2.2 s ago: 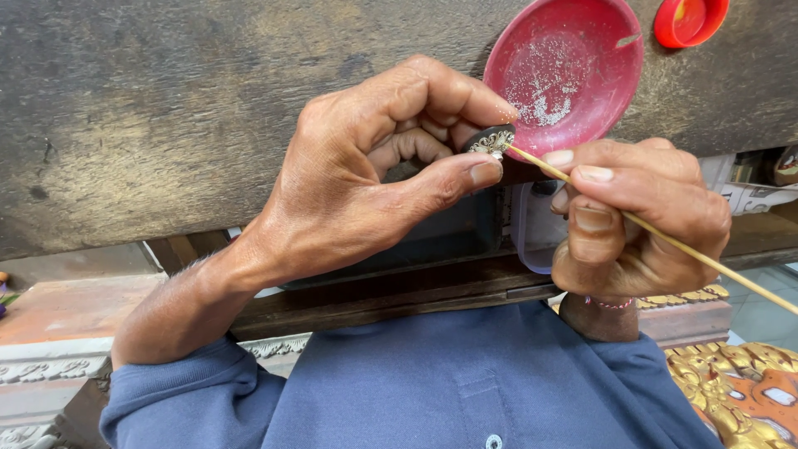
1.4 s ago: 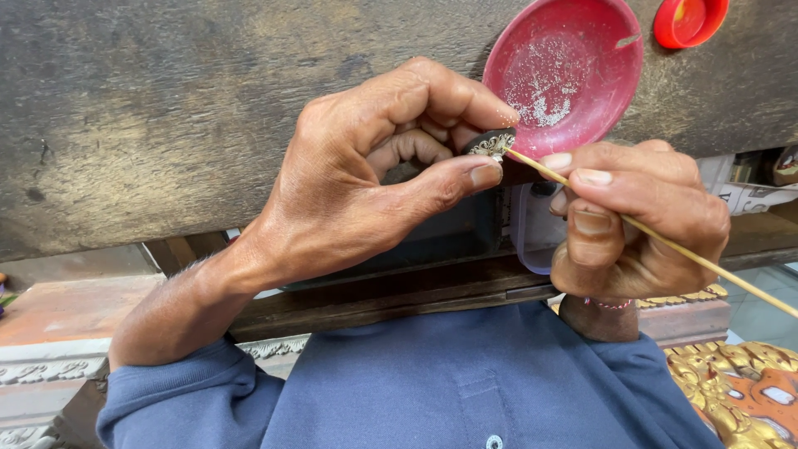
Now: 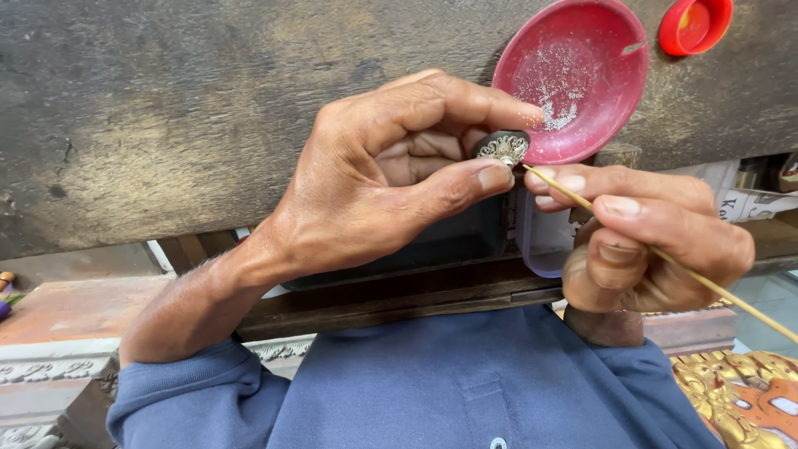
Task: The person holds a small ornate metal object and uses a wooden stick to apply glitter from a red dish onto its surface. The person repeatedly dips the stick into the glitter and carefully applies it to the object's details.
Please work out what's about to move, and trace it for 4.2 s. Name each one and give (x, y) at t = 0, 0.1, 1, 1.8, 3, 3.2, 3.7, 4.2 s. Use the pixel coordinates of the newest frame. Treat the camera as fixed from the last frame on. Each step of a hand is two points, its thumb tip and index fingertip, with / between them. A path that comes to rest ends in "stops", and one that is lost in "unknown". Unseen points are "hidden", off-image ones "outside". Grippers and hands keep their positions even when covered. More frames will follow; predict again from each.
small ornate metal piece: (503, 148) (504, 149) (526, 163) (527, 161) (523, 157) (519, 161) (519, 157) (525, 143)
thin wooden stick: (661, 253) (663, 254) (681, 253) (677, 251) (682, 265) (679, 269) (688, 248) (753, 237)
left hand: (508, 175)/(529, 118) (507, 174)/(531, 116) (515, 190)/(545, 129) (517, 199)/(530, 131) (516, 194)/(547, 123) (515, 192)/(543, 131) (516, 182)/(541, 125) (526, 172)/(537, 110)
right hand: (624, 240)/(623, 211) (627, 236)/(628, 213) (647, 240)/(643, 206) (644, 243)/(647, 211) (651, 262)/(655, 226) (647, 269)/(655, 233) (654, 238)/(659, 203) (731, 221)/(721, 199)

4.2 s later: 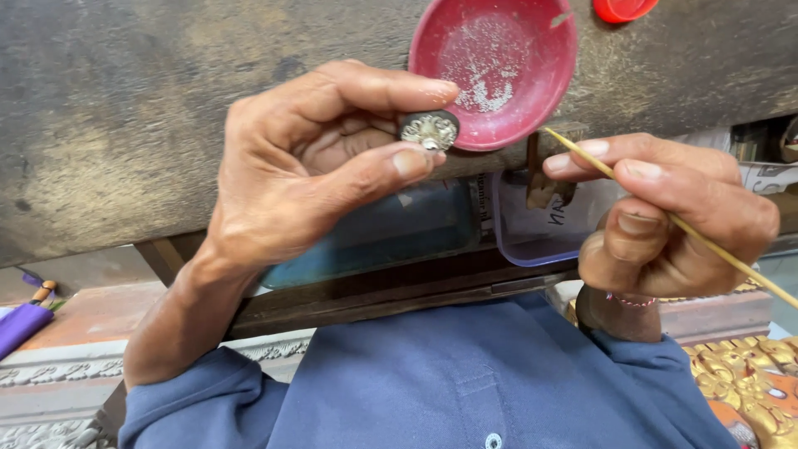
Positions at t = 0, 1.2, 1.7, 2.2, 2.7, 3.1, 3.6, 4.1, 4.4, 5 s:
small ornate metal piece: (429, 131) (433, 187) (436, 190) (444, 195) (451, 196) (448, 187) (447, 196) stops
thin wooden stick: (672, 217) (623, 163) (611, 200) (616, 243) (601, 252) (600, 238) (600, 254) (588, 252) (582, 258) (583, 260)
left hand: (431, 161)/(440, 95) (436, 217)/(432, 157) (439, 222)/(432, 157) (450, 227)/(440, 163) (454, 229)/(448, 167) (447, 222)/(441, 162) (450, 227)/(441, 171) (452, 225)/(444, 168) stops
right hand: (648, 200)/(641, 177) (616, 158)/(614, 141) (579, 187)/(591, 164) (575, 218)/(581, 199) (552, 225)/(565, 211) (559, 213)/(570, 196) (569, 231)/(566, 216) (556, 234)/(552, 213) (551, 239)/(546, 220) (547, 239)/(545, 220)

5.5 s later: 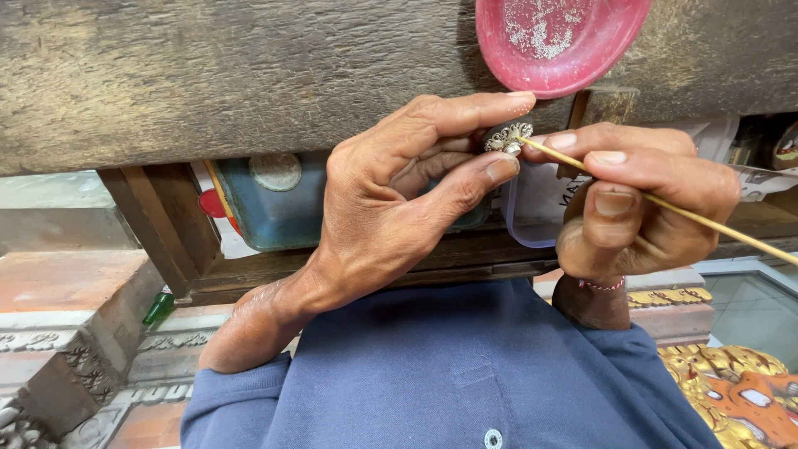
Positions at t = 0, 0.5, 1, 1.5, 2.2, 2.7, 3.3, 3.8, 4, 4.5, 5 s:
small ornate metal piece: (509, 136) (509, 136) (511, 138) (510, 150) (509, 155) (507, 139) stops
thin wooden stick: (658, 200) (661, 201) (666, 206) (678, 212) (668, 203) (668, 205) (662, 224) (659, 222) (661, 223) (661, 218) (660, 214)
left hand: (509, 168)/(514, 103) (508, 168)/(513, 103) (508, 174)/(515, 106) (510, 182)/(520, 116) (508, 186)/(525, 123) (508, 170)/(516, 106) stops
right hand: (625, 175)/(613, 163) (629, 179)/(622, 162) (628, 176)/(612, 164) (633, 183)/(631, 170) (615, 176)/(613, 161) (640, 180)/(630, 169) (622, 188)/(614, 184) (620, 185)/(608, 182) (626, 191)/(604, 184) (628, 188)/(614, 180) (622, 182)/(615, 176)

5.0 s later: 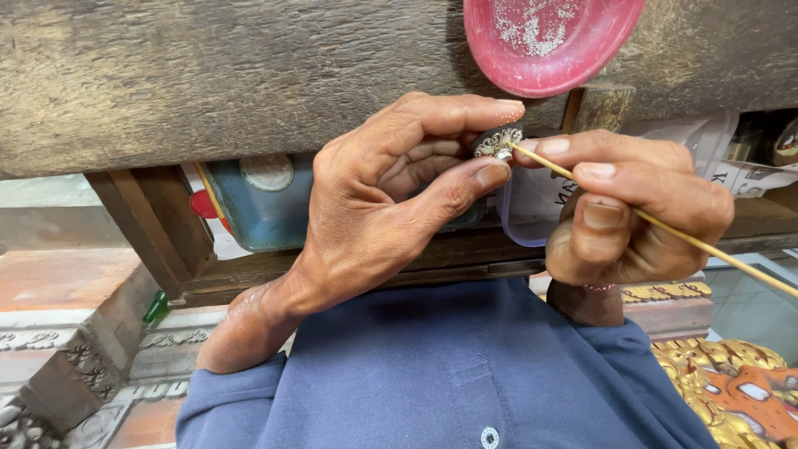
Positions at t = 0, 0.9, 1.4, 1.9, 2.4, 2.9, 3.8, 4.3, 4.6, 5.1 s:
right hand: (615, 186)/(608, 179) (621, 188)/(608, 186) (619, 190)/(593, 186) (618, 192)/(589, 186) (614, 194)/(596, 190) (615, 191)/(600, 187) (613, 190)/(598, 186) (613, 191)/(606, 186) stops

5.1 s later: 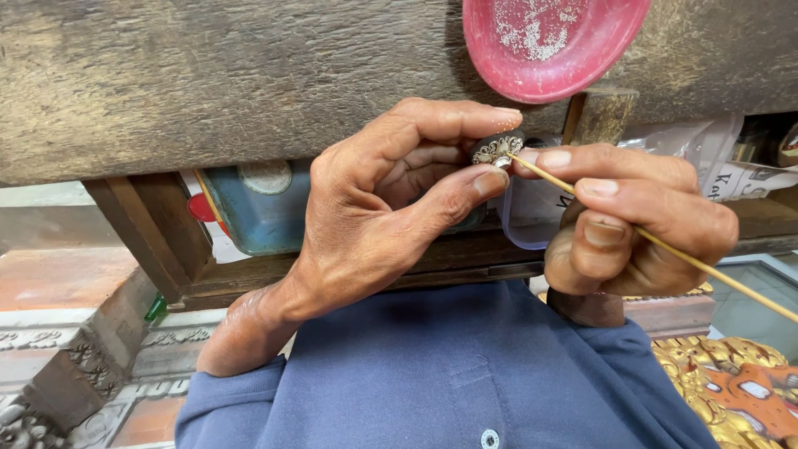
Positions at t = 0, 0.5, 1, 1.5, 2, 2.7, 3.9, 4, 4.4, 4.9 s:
thin wooden stick: (652, 238) (651, 235) (651, 236) (666, 234) outside outside (684, 200) (681, 206) (678, 208) (670, 212)
right hand: (616, 211)/(610, 199) (612, 205)/(605, 198) (614, 213)/(607, 195) (627, 211)/(622, 194) outside outside (660, 181)/(642, 163) (650, 182)/(629, 164) (640, 185)/(619, 162) (635, 189)/(620, 171)

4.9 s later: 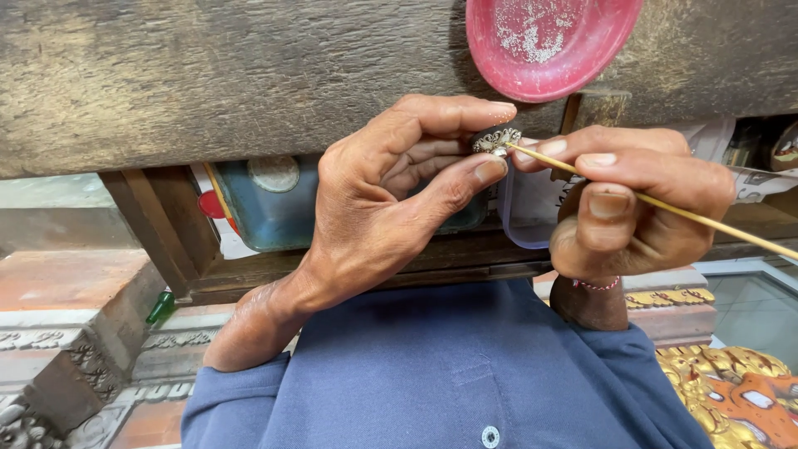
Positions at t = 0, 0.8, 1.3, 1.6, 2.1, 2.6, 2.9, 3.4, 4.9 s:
thin wooden stick: (652, 201) (648, 200) (647, 198) (643, 194) (646, 198) (684, 197) (704, 123) (690, 58) (679, 72)
left hand: (497, 173)/(497, 116) (495, 170)/(495, 114) (495, 170)/(497, 112) (494, 171)/(497, 114) (494, 169)/(496, 112) (495, 170)/(498, 112) (491, 161)/(495, 107) (484, 158)/(491, 112) (486, 156)/(490, 103)
right hand: (619, 180)/(606, 164) (615, 180)/(603, 165) (619, 179)/(603, 164) (617, 173)/(599, 162) (614, 177)/(604, 166) (637, 170)/(626, 163) (691, 94)/(660, 112) (680, 28)/(650, 53) (658, 49)/(637, 53)

